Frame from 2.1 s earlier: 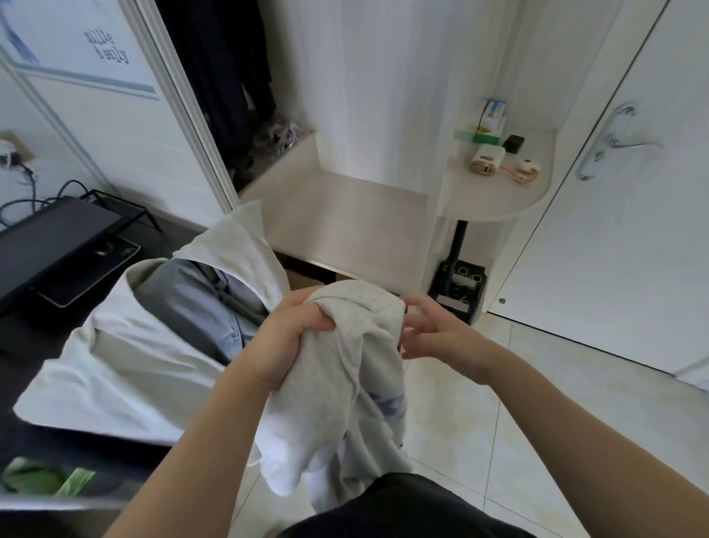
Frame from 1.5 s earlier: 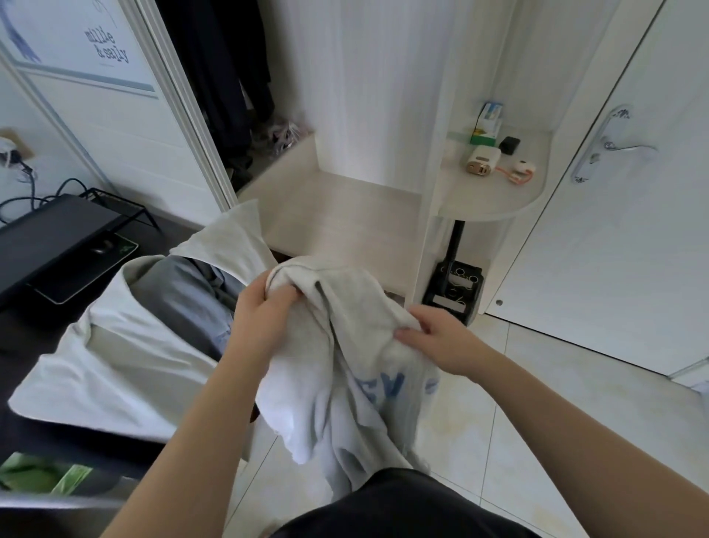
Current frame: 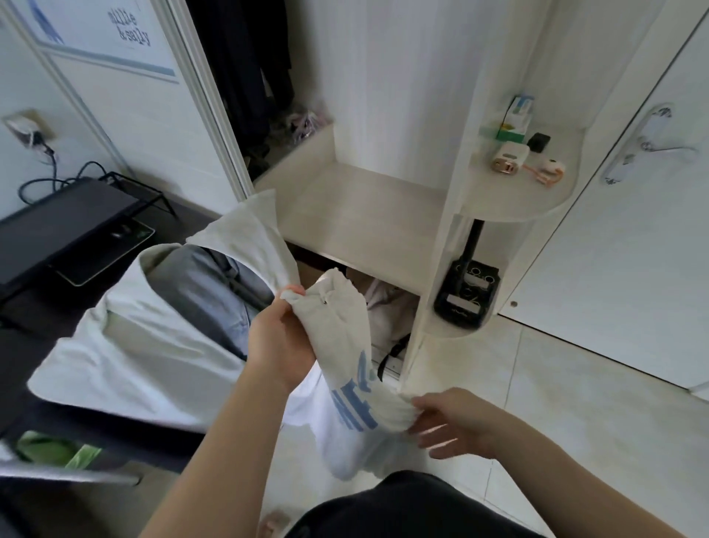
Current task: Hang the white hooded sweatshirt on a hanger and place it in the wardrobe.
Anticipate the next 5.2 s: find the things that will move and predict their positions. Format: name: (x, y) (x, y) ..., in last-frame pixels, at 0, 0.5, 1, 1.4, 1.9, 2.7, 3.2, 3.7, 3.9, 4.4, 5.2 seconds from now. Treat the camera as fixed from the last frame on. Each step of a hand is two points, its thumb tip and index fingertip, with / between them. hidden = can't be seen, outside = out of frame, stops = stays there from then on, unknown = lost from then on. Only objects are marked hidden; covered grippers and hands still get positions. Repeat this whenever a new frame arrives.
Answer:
white hooded sweatshirt with blue lettering: (349, 383) (342, 362) (370, 380) (410, 366) (421, 365) (367, 351) (359, 378) (330, 226) (302, 94) outside outside
left hand: (309, 300)/(319, 282) (311, 297)/(303, 311) (331, 317)/(331, 329) (357, 328)/(354, 360) (379, 339)/(379, 340) (323, 285)/(311, 281) (322, 270)/(317, 271) outside outside outside outside
right hand: (409, 408)/(411, 425) (390, 282)/(373, 320) (402, 301)/(396, 303) (433, 285)/(404, 289) (471, 280)/(435, 265) (458, 283)/(446, 281) (440, 351)/(432, 351) (411, 56)/outside outside outside outside

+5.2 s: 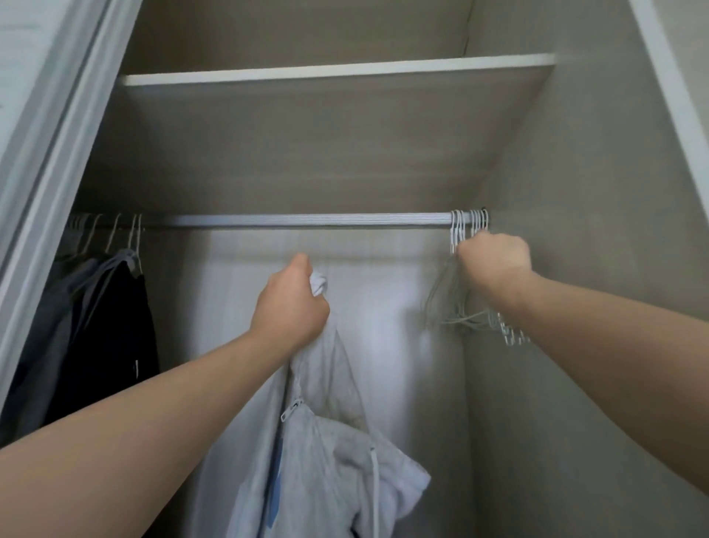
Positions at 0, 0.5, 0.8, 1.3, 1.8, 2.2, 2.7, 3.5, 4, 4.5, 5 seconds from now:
white hooded sweatshirt with blue lettering: (316, 438) (322, 461) outside hidden hidden hidden hidden hidden hidden hidden hidden
white wire hanger: (449, 286) (443, 237) (451, 221) outside hidden hidden hidden hidden hidden hidden hidden
left hand: (306, 284)/(302, 284) (310, 279)/(307, 281) (311, 296)/(301, 308) unknown
right hand: (484, 255)/(473, 251) (478, 222)/(483, 214) (510, 243)/(503, 256) outside unknown

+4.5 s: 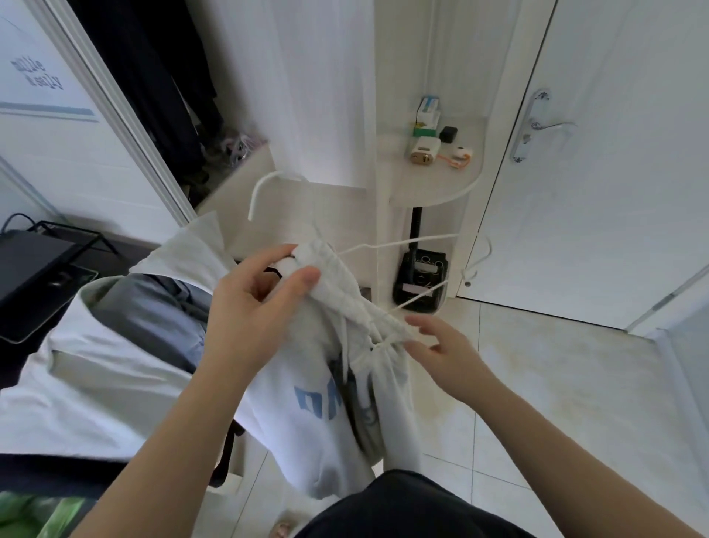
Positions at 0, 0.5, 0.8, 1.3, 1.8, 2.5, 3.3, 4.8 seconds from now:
white hooded sweatshirt with blue lettering: (332, 383) (318, 358) (322, 365) (339, 367) (339, 352) (353, 361) (362, 369) (363, 358)
white wire hanger: (343, 272) (326, 253) (313, 280) (314, 284) (287, 262) (353, 262) (388, 282) (399, 252)
left hand: (309, 269)/(308, 252) (291, 257)/(287, 242) (276, 277)/(283, 277) (293, 282)/(298, 306) (268, 254)/(258, 287) (322, 262)/(331, 261) (276, 260)/(275, 273) (251, 295)/(242, 306)
right hand: (404, 342)/(399, 320) (360, 386)/(383, 386) (404, 318)/(413, 322) (425, 272)/(412, 275) (439, 314)/(442, 320) (355, 264)/(358, 261) (382, 278)/(423, 289) (382, 233)/(417, 253)

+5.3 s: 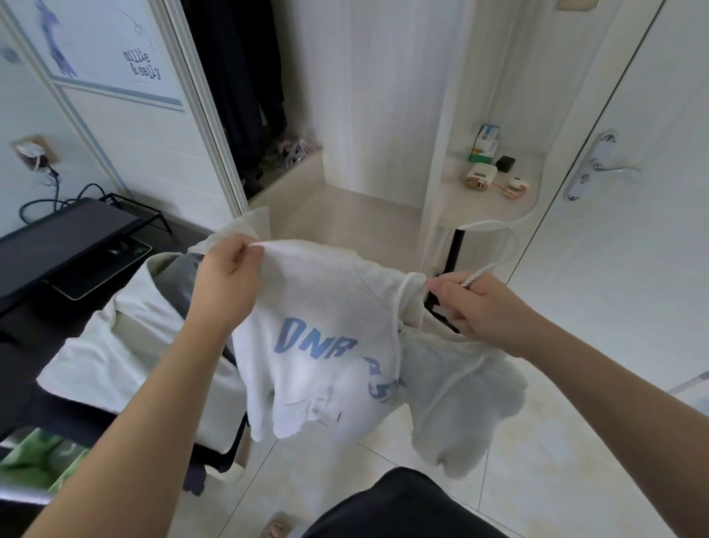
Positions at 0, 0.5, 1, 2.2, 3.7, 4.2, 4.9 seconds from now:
white hooded sweatshirt with blue lettering: (366, 355) (368, 367) (361, 356) (379, 299) (390, 113) (360, 34) outside
white wire hanger: (438, 300) (372, 259) (345, 224) (400, 125) outside outside outside
left hand: (252, 247)/(265, 255) (311, 260)/(307, 267) (290, 236)/(288, 254) (310, 131)/(320, 158) outside outside outside
right hand: (429, 281)/(459, 309) (414, 271)/(411, 256) (488, 265)/(489, 268) (434, 146)/(467, 162) outside outside outside

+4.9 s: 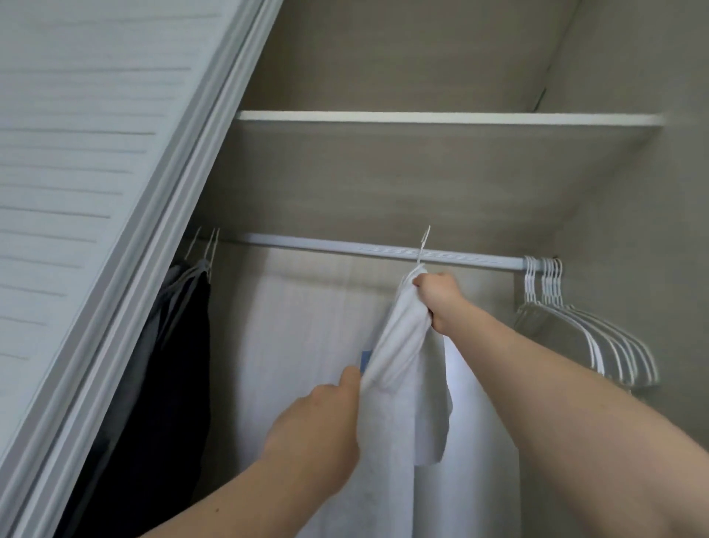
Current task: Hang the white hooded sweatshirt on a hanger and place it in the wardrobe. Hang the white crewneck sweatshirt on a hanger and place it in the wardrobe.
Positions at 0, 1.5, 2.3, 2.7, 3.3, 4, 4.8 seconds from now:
white hooded sweatshirt with blue lettering: (388, 410) (231, 444) (184, 439) (151, 492) stops
white wire hanger: (419, 264) (271, 276) (225, 273) (225, 264) (225, 264) hidden hidden
left hand: (344, 411)/(355, 388) (178, 436)/(187, 431) (150, 438)/(165, 424) (139, 454)/(135, 417) unknown
right hand: (416, 282)/(418, 281) (265, 320)/(269, 322) (218, 307)/(222, 301) (224, 319)/(239, 280) unknown

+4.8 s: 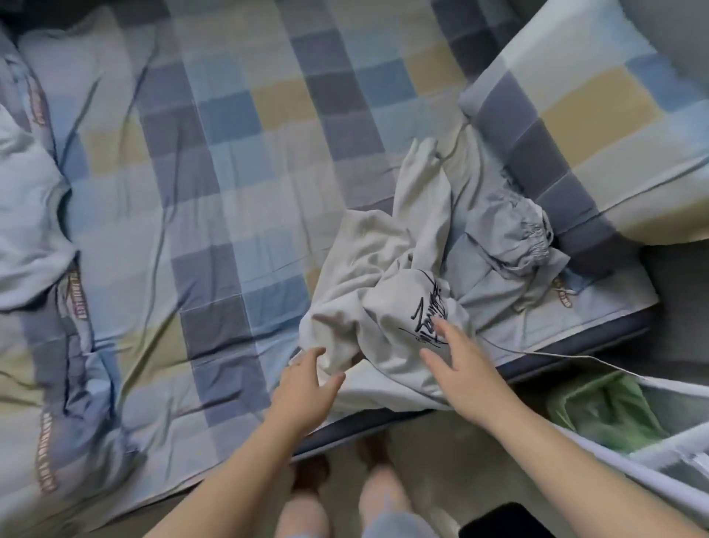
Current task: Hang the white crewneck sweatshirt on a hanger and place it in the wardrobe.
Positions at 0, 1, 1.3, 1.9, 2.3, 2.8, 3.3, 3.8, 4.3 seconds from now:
white crewneck sweatshirt with black script: (382, 300) (401, 330) (379, 334) (420, 445) outside outside outside outside hidden
left hand: (342, 369)/(324, 346) (320, 330)/(310, 337) (299, 338)/(289, 359) unknown
right hand: (422, 350)/(428, 316) (347, 285)/(339, 281) (379, 301)/(362, 287) unknown

